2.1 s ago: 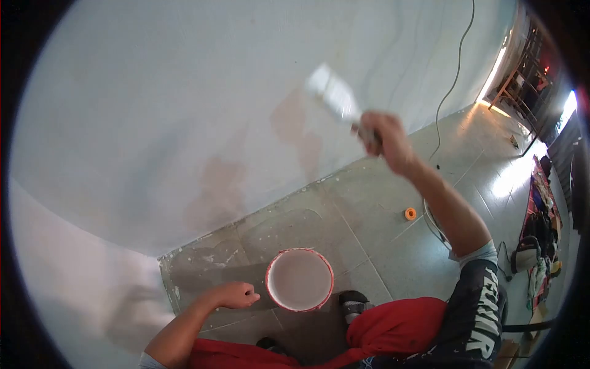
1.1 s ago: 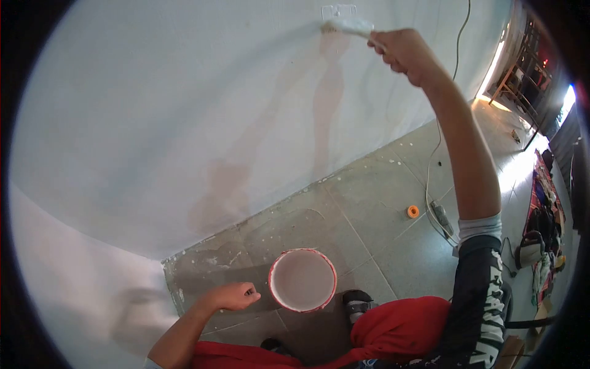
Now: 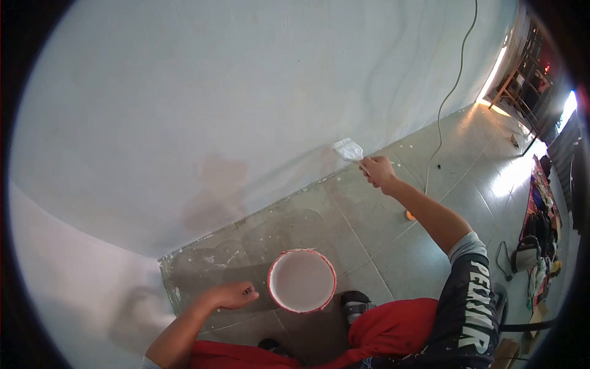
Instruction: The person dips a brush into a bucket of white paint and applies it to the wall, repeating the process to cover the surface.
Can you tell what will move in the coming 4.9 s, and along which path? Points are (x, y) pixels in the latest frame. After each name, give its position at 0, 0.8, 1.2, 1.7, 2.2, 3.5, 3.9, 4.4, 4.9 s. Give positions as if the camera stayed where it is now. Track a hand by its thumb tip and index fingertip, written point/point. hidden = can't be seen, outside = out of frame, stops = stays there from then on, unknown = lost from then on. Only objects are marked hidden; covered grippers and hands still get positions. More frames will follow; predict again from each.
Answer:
white paintbrush: (354, 155) (348, 164) (366, 114) (356, 157) (368, 119) (344, 169) (348, 167) (348, 171) (347, 177)
left hand: (259, 294)/(251, 292) (229, 291)/(226, 285) (231, 287)/(223, 279) (229, 288)/(220, 281) (232, 285)/(223, 277) stops
right hand: (362, 158)/(363, 169) (353, 171)/(353, 179) (371, 121)/(370, 132) (361, 166)/(358, 174) (372, 129)/(369, 138) (349, 176)/(347, 182) (351, 170)/(351, 179) (351, 176)/(352, 184) (351, 179)/(353, 186)

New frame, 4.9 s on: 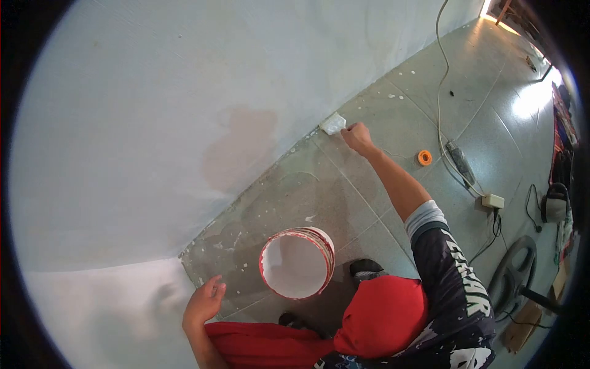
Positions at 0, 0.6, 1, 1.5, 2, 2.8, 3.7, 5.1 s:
white paintbrush: (337, 125) (348, 118) (343, 120) (344, 115) (331, 107) (271, 238) (359, 162) (379, 223)
red-rimmed paint bucket: (296, 263) (296, 263) (296, 263) (296, 263) (296, 263) (298, 263) (370, 230) (373, 231)
left hand: (224, 284)/(218, 276) (224, 285)/(218, 276) (223, 285)/(217, 276) (224, 284)/(219, 275) (227, 285)/(223, 276) (267, 250)/(271, 250) (324, 217)/(338, 225) (337, 202)/(325, 217)
right hand: (341, 127)/(347, 135) (359, 131)/(362, 123) (352, 128)/(350, 121) (354, 128)/(353, 121) (340, 116)/(339, 108) (278, 239)/(284, 219) (373, 145)/(368, 137) (397, 215)/(380, 208)

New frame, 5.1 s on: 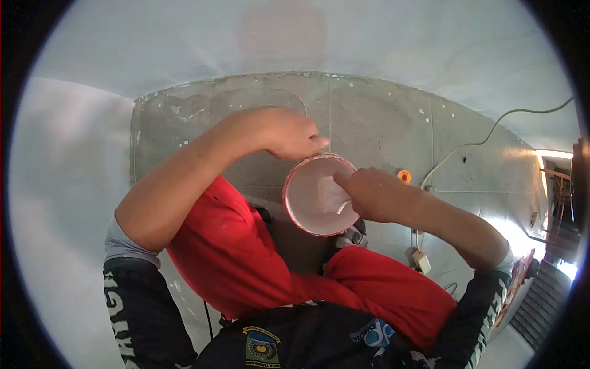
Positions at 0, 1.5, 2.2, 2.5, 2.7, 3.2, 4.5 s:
white paintbrush: (336, 193) (313, 183) (310, 187) (312, 187) (316, 189) (311, 189) (370, 200)
left hand: (318, 144)/(295, 149) (297, 161)/(269, 165) (296, 162)/(266, 164) (294, 163)/(265, 165) (294, 164)/(264, 166) (293, 163)/(263, 166) (303, 157)/(275, 157)
right hand: (357, 200)/(347, 182) (331, 194)/(325, 179) (329, 198)/(322, 182) (328, 197)/(320, 180) (332, 199)/(323, 180) (327, 198)/(321, 184) (393, 194)/(388, 213)

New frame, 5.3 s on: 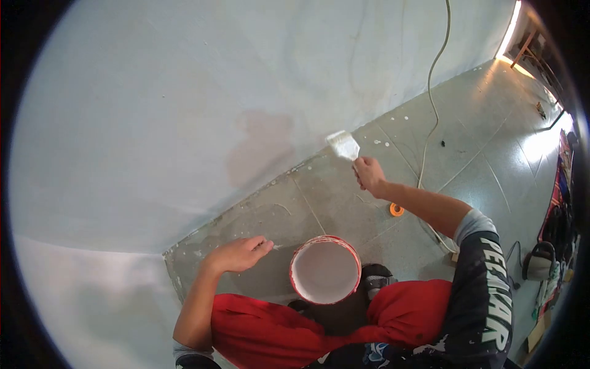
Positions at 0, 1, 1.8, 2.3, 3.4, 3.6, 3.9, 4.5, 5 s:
white paintbrush: (348, 150) (325, 37) (335, 147) (320, 65) (334, 143) (329, 116) (323, 60) (339, 157) (334, 139)
left hand: (270, 242)/(262, 248) (271, 250)/(264, 252) (270, 249)/(262, 250) (273, 251)/(266, 252) (265, 257)/(259, 254) (266, 256)/(260, 254) (268, 254)/(263, 252) (268, 246)/(261, 247) (267, 240)/(264, 242)
right hand: (356, 158)/(353, 167) (339, 54)/(333, 66) (337, 150)/(338, 159) (329, 78)/(327, 89) (336, 146)/(339, 152) (334, 122)/(335, 131) (335, 77)/(332, 90) (343, 161)/(345, 170) (336, 145)/(338, 152)

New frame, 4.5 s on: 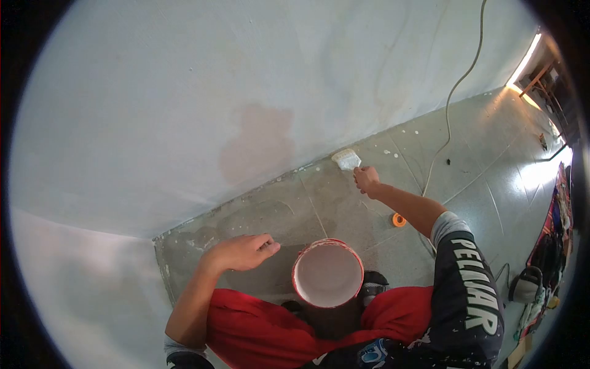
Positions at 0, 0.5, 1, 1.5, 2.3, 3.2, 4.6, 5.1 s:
white paintbrush: (350, 162) (349, 144) (348, 159) (340, 159) (353, 123) outside (342, 61) outside
left hand: (278, 245)/(268, 245) (276, 239)/(271, 240) (278, 242)/(271, 243) (276, 244)/(267, 244) (278, 250)/(271, 247) (278, 260)/(268, 257) (278, 271)/(269, 263) (274, 274)/(266, 265)
right hand: (353, 166)/(354, 176) (350, 150)/(351, 157) (357, 170)/(358, 163) (348, 166)/(349, 157) (365, 141)/(364, 127) (339, 26)/(336, 8) (367, 69)/(361, 59) outside

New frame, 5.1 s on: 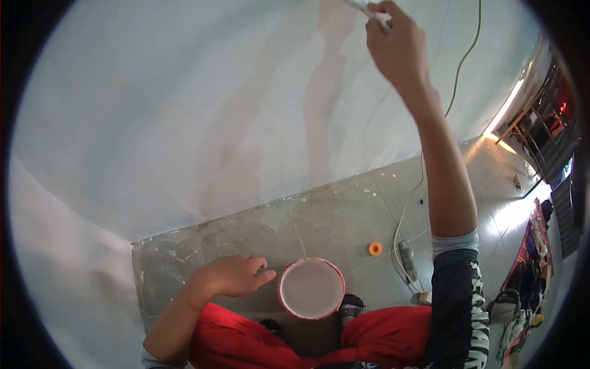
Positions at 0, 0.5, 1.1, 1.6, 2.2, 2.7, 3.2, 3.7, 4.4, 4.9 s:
white paintbrush: (365, 10) (337, 154) (311, 286) (299, 288) (303, 288) (314, 280) (337, 279) (360, 225) (368, 133) (388, 94)
left hand: (271, 272)/(260, 268) (270, 273)/(260, 265) (267, 271)/(255, 269) (266, 271)/(252, 273) (268, 271)/(253, 273) (266, 274)/(255, 269) (274, 269)/(263, 266) (281, 264)/(270, 260) stops
right hand: (373, 20)/(375, 12) (348, 160)/(347, 153) (328, 285)/(317, 284) (313, 290)/(303, 290) (319, 291)/(310, 290) (326, 275)/(332, 272) (350, 265)/(349, 276) (374, 219)/(364, 236) (374, 146)/(371, 150) (394, 101)/(394, 111)

